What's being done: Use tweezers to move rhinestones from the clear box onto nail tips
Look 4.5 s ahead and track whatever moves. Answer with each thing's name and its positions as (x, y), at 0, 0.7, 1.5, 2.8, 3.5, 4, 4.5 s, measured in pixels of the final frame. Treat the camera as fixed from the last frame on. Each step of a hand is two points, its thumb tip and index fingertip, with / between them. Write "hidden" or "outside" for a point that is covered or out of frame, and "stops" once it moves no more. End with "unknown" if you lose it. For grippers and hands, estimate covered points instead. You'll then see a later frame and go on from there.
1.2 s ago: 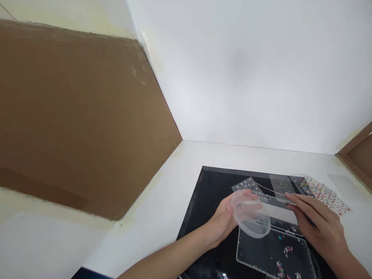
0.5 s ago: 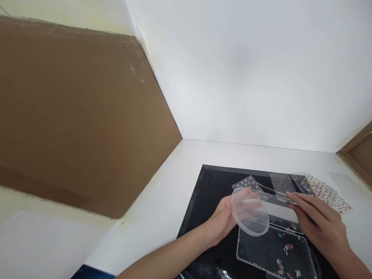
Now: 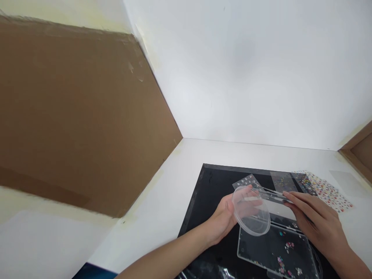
clear round plastic cup: (251, 211) (251, 211) (225, 179) (227, 179) (225, 181) (242, 200) (245, 206)
metal tweezers: (277, 195) (278, 195) (276, 197) (266, 200) (268, 199) (278, 194) (278, 193)
left hand: (229, 200)/(254, 188) (230, 200)/(254, 188) (212, 170)/(225, 166) (216, 166)/(225, 166) (212, 169)/(227, 165) (231, 215)/(240, 178) (237, 224)/(243, 183)
right hand: (291, 202)/(281, 193) (292, 201)/(281, 193) (287, 201)/(277, 195) (276, 204)/(268, 197) (279, 202)/(271, 195) (284, 200)/(277, 193) (285, 199)/(279, 192)

